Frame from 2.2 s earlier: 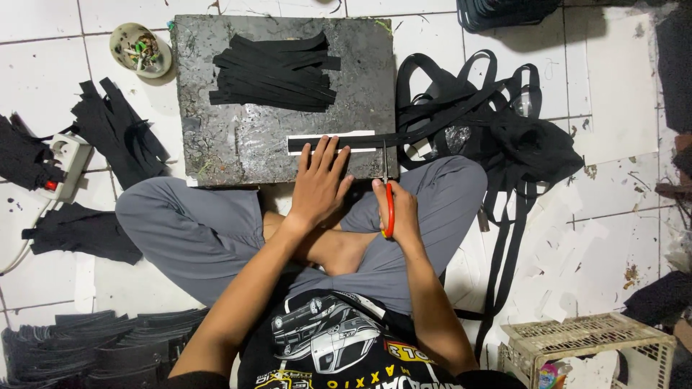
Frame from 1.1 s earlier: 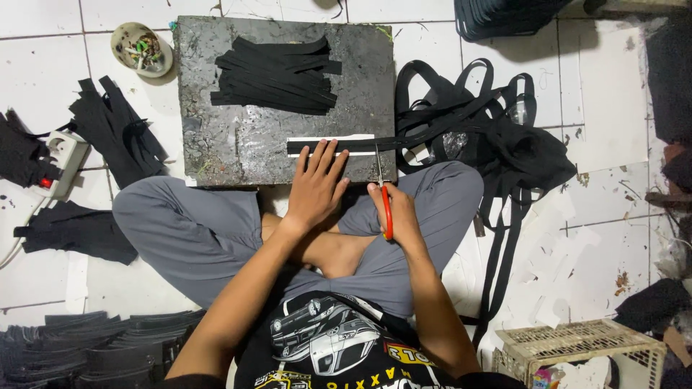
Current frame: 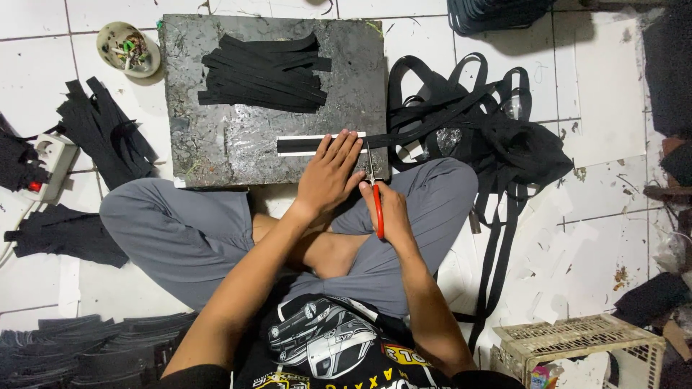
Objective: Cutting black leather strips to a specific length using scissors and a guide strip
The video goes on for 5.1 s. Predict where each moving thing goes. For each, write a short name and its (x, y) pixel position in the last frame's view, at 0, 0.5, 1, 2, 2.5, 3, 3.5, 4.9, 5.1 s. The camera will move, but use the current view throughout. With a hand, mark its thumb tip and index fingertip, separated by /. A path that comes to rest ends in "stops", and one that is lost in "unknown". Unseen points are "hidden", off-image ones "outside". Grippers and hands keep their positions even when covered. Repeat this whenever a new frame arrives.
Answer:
red and yellow scissors: (375, 197) (340, 202) (311, 194) (307, 190) (306, 190) (309, 192) (363, 200) (383, 199) (384, 199)
long black leather strip: (368, 142) (357, 140) (335, 137) (335, 143) (334, 140) (336, 133) (336, 133) (358, 147) (357, 147)
short black leather strip: hidden hidden hidden hidden hidden (239, 153) (243, 105) hidden hidden
left hand: (365, 173)/(363, 139) (320, 146)/(317, 149) (285, 144)/(284, 153) (283, 149)/(283, 155) (283, 150)/(284, 155) (284, 147)/(285, 149) (282, 97)/(269, 104) (335, 183)/(326, 154) (332, 183)/(325, 154)
right hand: (364, 184)/(367, 200) (329, 197)/(329, 197) (300, 187)/(299, 199) (296, 182)/(301, 200) (295, 179)/(297, 196) (297, 186)/(306, 202) (356, 186)/(350, 198) (375, 188)/(370, 200) (376, 188)/(371, 200)

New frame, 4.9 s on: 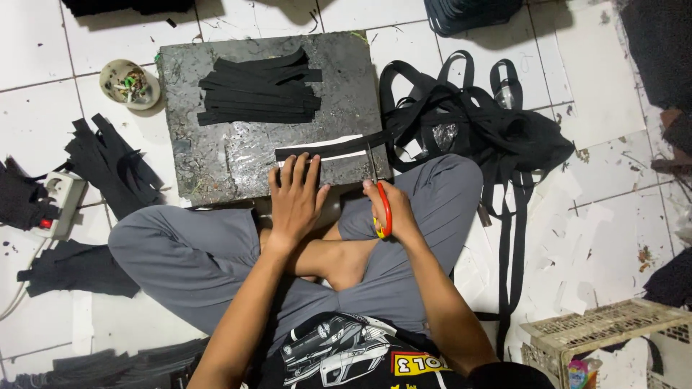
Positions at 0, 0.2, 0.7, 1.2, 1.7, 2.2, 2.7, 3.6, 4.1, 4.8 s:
red and yellow scissors: (378, 194) (379, 194) (376, 201) (380, 198) (377, 197) (368, 197) (304, 204) (299, 197) stops
long black leather strip: (348, 146) (347, 146) (354, 150) (360, 145) (359, 145) (351, 143) (329, 143) (316, 148) stops
left hand: (329, 183)/(318, 156) (327, 183)/(317, 155) (359, 183)/(354, 149) (363, 179)/(357, 143) (362, 180)/(354, 142) (345, 163)/(335, 130) (275, 152)/(276, 157) (271, 152)/(273, 160) (271, 151)/(273, 161) (275, 155)/(276, 162)
right hand: (369, 185)/(366, 197) (370, 184)/(367, 197) (364, 192)/(364, 205) (369, 188)/(367, 199) (364, 187)/(367, 204) (355, 188)/(359, 200) (292, 197)/(299, 214) (288, 189)/(290, 204) (287, 187)/(289, 202) (288, 183)/(288, 198)

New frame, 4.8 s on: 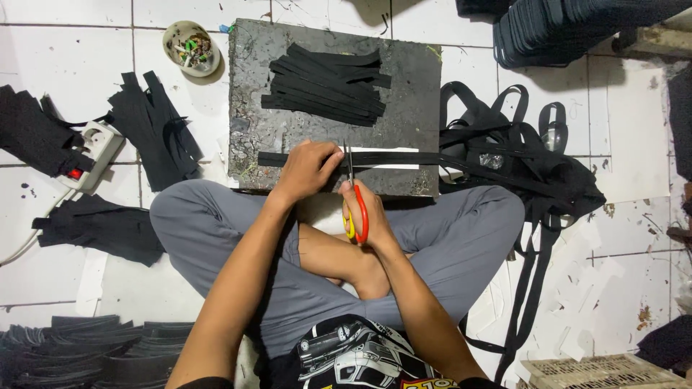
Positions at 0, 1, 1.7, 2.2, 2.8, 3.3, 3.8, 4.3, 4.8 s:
red and yellow scissors: (354, 198) (389, 216) (422, 216) (427, 212) (425, 211) (420, 210) (382, 212) (357, 204) (357, 201)
long black leather strip: (386, 158) (398, 150) (417, 157) (411, 159) (409, 159) (405, 158) (403, 156) (389, 157) (388, 158)
left hand: (340, 153)/(337, 159) (344, 126)/(335, 128) (403, 192)/(405, 159) (396, 196)/(396, 162) (396, 196)/(396, 161) (394, 194)/(395, 160) (369, 159)/(367, 138) (344, 156)/(340, 160) (344, 153)/(340, 160)
right hand: (348, 183)/(340, 197) (388, 203)/(374, 215) (420, 200)/(406, 211) (418, 199)/(411, 210) (418, 199)/(410, 211) (409, 197)/(410, 216) (370, 204)/(370, 210) (348, 196)/(347, 210) (351, 188)/(344, 200)

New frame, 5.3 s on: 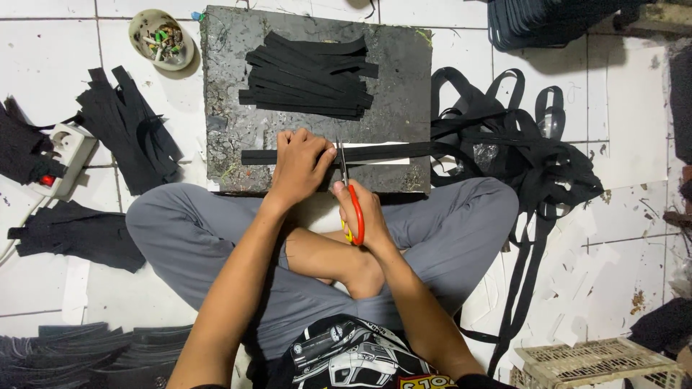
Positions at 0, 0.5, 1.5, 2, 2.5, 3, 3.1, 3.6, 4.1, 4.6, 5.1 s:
red and yellow scissors: (348, 197) (349, 197) (348, 196) (348, 196) (367, 215) (409, 217) (413, 217) (424, 210) stops
long black leather strip: (381, 152) (381, 154) (383, 153) (383, 151) (392, 154) (392, 154) (402, 154) (395, 152) (404, 152) stops
short black leather strip: hidden hidden hidden hidden (284, 144) (330, 104) (322, 105) stops
left hand: (334, 148)/(330, 156) (335, 149)/(332, 155) (334, 151)/(331, 155) (335, 148)/(331, 154) (330, 131)/(328, 131) (369, 128)/(377, 98) (391, 165)/(397, 145) (386, 187)/(384, 157) (413, 188)/(415, 153) (410, 189)/(412, 153) (408, 191)/(409, 155)
right hand: (341, 186)/(336, 201) (342, 183)/(338, 198) (343, 183)/(334, 194) (344, 182)/(337, 196) (359, 206)/(351, 215) (407, 204)/(395, 213) (411, 204)/(397, 214) (420, 198)/(409, 208) (417, 199)/(414, 216) stops

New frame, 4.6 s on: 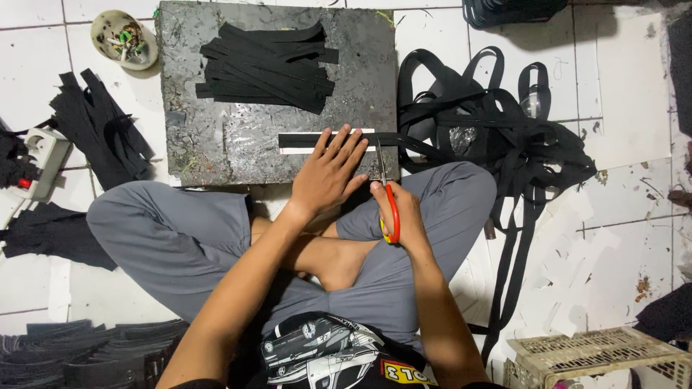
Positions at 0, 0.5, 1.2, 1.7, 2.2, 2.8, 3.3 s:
red and yellow scissors: (386, 197) (384, 196) (347, 203) (310, 192) (308, 187) stops
long black leather strip: (372, 139) (372, 141) (365, 140) (350, 139) (349, 138) (349, 145) (350, 144)
left hand: (368, 176)/(368, 138) (366, 177)/(366, 140) (325, 144)/(326, 122) (289, 139)/(284, 142) (284, 138)/(282, 144) (286, 144)/(284, 148) (287, 144)/(285, 149)
right hand: (377, 186)/(375, 199) (373, 185)/(372, 201) (337, 191)/(335, 200) (300, 183)/(297, 193) (299, 177)/(298, 192) (296, 176)/(297, 193) (296, 174)/(294, 188)

